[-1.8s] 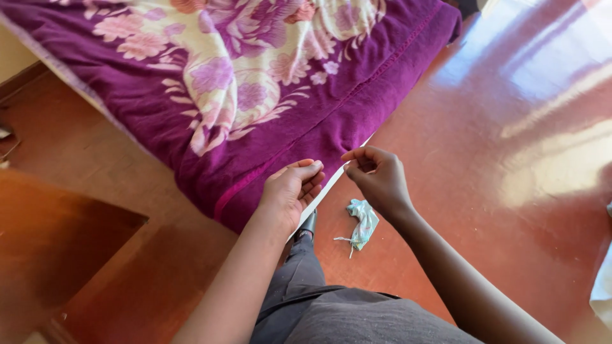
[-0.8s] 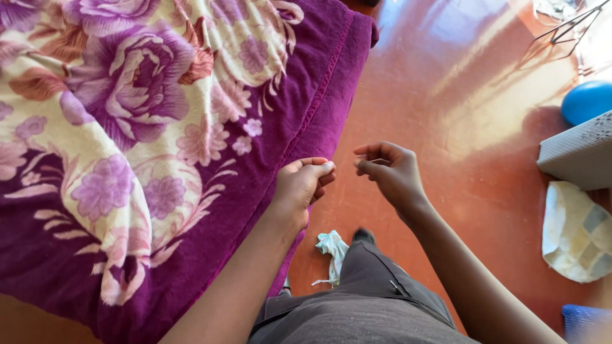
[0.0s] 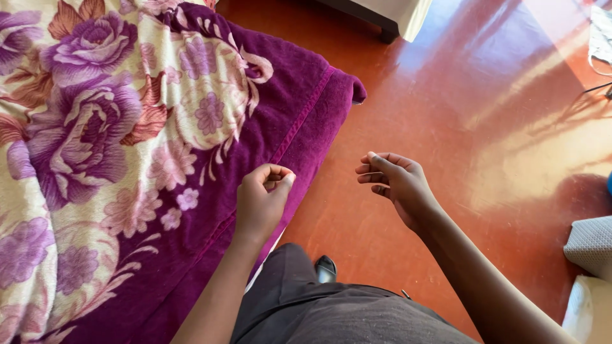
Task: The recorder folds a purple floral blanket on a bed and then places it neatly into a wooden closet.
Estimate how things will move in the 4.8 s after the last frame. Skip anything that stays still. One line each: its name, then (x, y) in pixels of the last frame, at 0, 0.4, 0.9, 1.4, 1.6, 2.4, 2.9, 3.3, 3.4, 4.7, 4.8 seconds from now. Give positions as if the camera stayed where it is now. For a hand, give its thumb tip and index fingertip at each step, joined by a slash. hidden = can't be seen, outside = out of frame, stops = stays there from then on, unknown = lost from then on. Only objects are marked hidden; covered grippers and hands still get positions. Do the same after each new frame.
purple floral blanket: (110, 153) (110, 153) (110, 153) (110, 153) (110, 153) (110, 153) (110, 153) (183, 170) (183, 152) (196, 111) (181, 114)
left hand: (291, 175)/(291, 176) (318, 102)/(319, 105) (361, 17)/(365, 21) outside outside (320, 19)/(320, 22) (317, 48)/(318, 51) (323, 67)/(326, 70) (341, 65)/(339, 75) (367, 89)/(366, 89) (353, 128)/(350, 124)
right hand: (374, 155)/(367, 164) (409, 85)/(405, 86) outside outside outside outside (336, 70)/(349, 66) (343, 76)/(344, 75) (340, 69)/(343, 71) (319, 68)/(311, 78) (308, 87)/(300, 92)

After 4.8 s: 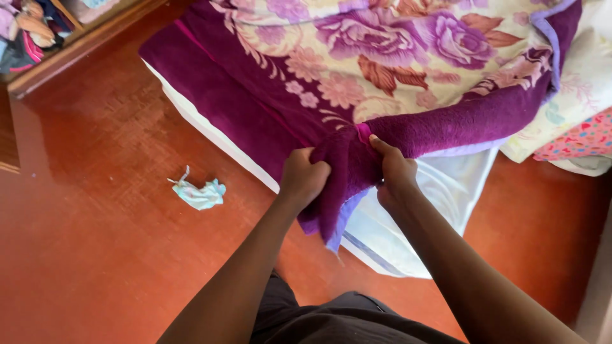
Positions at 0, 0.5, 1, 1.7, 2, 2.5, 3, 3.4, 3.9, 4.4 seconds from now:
purple floral blanket: (368, 62) (311, 15) outside outside outside (249, 14) (249, 14) (249, 14) (246, 19) (288, 12)
left hand: (323, 171)/(330, 173) (214, 106)/(221, 97) (173, 24)/(183, 18) outside outside outside (176, 24)/(180, 28) (209, 55)/(210, 66) (220, 91)/(210, 55) (238, 115)/(232, 103)
right hand: (376, 140)/(378, 144) (279, 57)/(286, 63) outside outside outside outside (240, 72)/(245, 82) (251, 96)/(262, 116) (246, 74)/(246, 79) (276, 94)/(271, 95)

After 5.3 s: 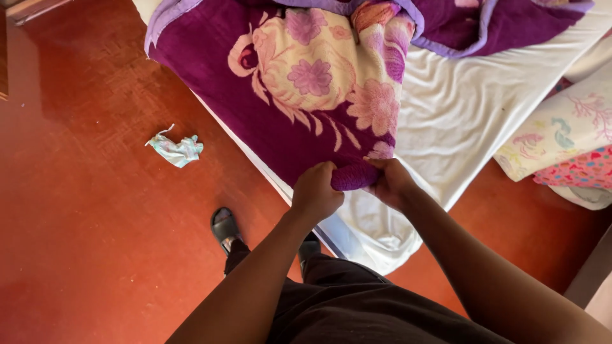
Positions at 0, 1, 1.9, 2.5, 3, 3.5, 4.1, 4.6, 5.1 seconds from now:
purple floral blanket: (330, 53) (369, 119) (365, 63) stops
left hand: (339, 191)/(337, 177) (405, 318)/(399, 288) (213, 232)/(265, 226) (4, 89)/(90, 105) outside outside outside outside outside
right hand: (370, 158)/(362, 154) (434, 256)/(423, 252) (242, 236)/(237, 240) (93, 79)/(94, 90) outside outside outside outside outside

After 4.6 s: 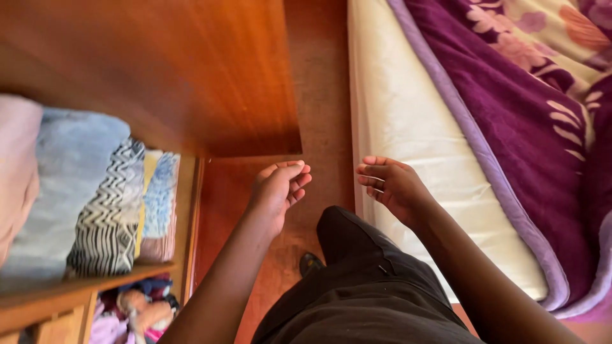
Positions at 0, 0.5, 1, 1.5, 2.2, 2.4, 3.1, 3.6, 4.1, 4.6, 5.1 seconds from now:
purple floral blanket: (545, 115) (545, 115) (545, 115) (545, 115) (545, 115) (545, 115) (545, 115) (559, 58) (547, 59) (534, 48) (541, 48)
left hand: (299, 164)/(300, 165) (381, 73)/(380, 78) (497, 14)/(489, 20) outside outside outside (574, 17)/(570, 23) outside/(579, 63) (578, 78)/(580, 80) (560, 29)/(537, 24) (523, 26)/(523, 25)
right hand: (368, 168)/(365, 161) (440, 111)/(435, 108) (548, 85)/(533, 84) (547, 68)/(546, 72) (554, 6)/(549, 9) (569, 21)/(564, 26) (590, 122)/(588, 123) (606, 86)/(590, 91) outside (526, 69)/(528, 73) outside

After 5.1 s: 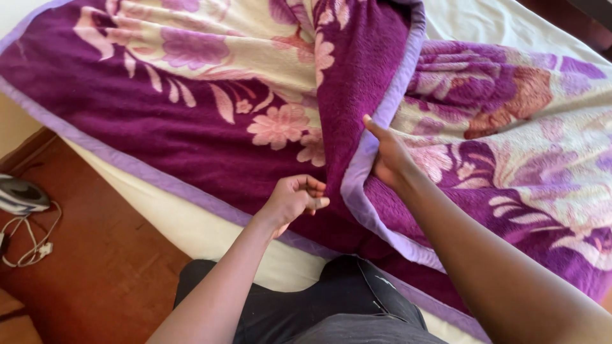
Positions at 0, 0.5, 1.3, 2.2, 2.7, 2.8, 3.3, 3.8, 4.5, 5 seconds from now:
purple floral blanket: (344, 105) (304, 112) (317, 101) (317, 101) (317, 101) (317, 101) (252, 58) (240, 50) (195, 30) (189, 35)
left hand: (327, 198)/(325, 189) (237, 175)/(248, 183) (55, 203)/(75, 202) outside (22, 69)/(39, 78) (35, 57)/(51, 67) (137, 14)/(149, 45) (109, 23)/(117, 30) outside outside
right hand: (365, 119)/(356, 116) (287, 207)/(273, 194) (195, 192)/(195, 186) (112, 159)/(116, 155) (199, 113)/(216, 112) (207, 109)/(222, 107) (106, 93)/(96, 82) (53, 74)/(48, 66) outside outside

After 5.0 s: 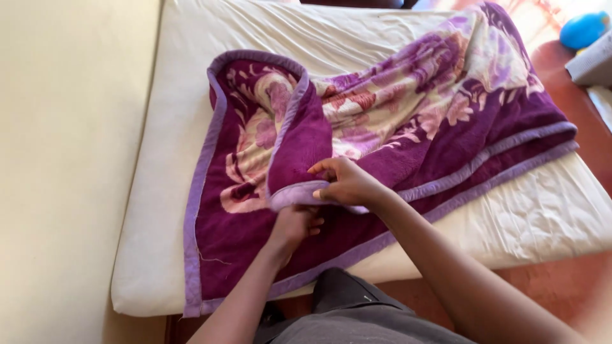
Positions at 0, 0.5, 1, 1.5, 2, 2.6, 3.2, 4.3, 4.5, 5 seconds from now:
purple floral blanket: (344, 139) (359, 137) (363, 141) (347, 140) (331, 155) (356, 168) (326, 162) (318, 151) stops
left hand: (321, 216)/(327, 208) (300, 186)/(288, 179) (314, 265)/(316, 241) (188, 268)/(194, 272) (188, 268)/(191, 259) (196, 275)/(191, 279) (143, 288)/(150, 277) (323, 265)/(318, 265) (368, 231)/(366, 246) (520, 249)/(502, 283)
right hand: (318, 197)/(312, 176) (357, 201)/(348, 190) (323, 202)/(321, 205) (227, 223)/(222, 195) (181, 246)/(179, 232) (279, 246)/(289, 251) (295, 219)/(293, 225) (401, 258)/(385, 256) (401, 261)/(386, 254) outside/(546, 280)

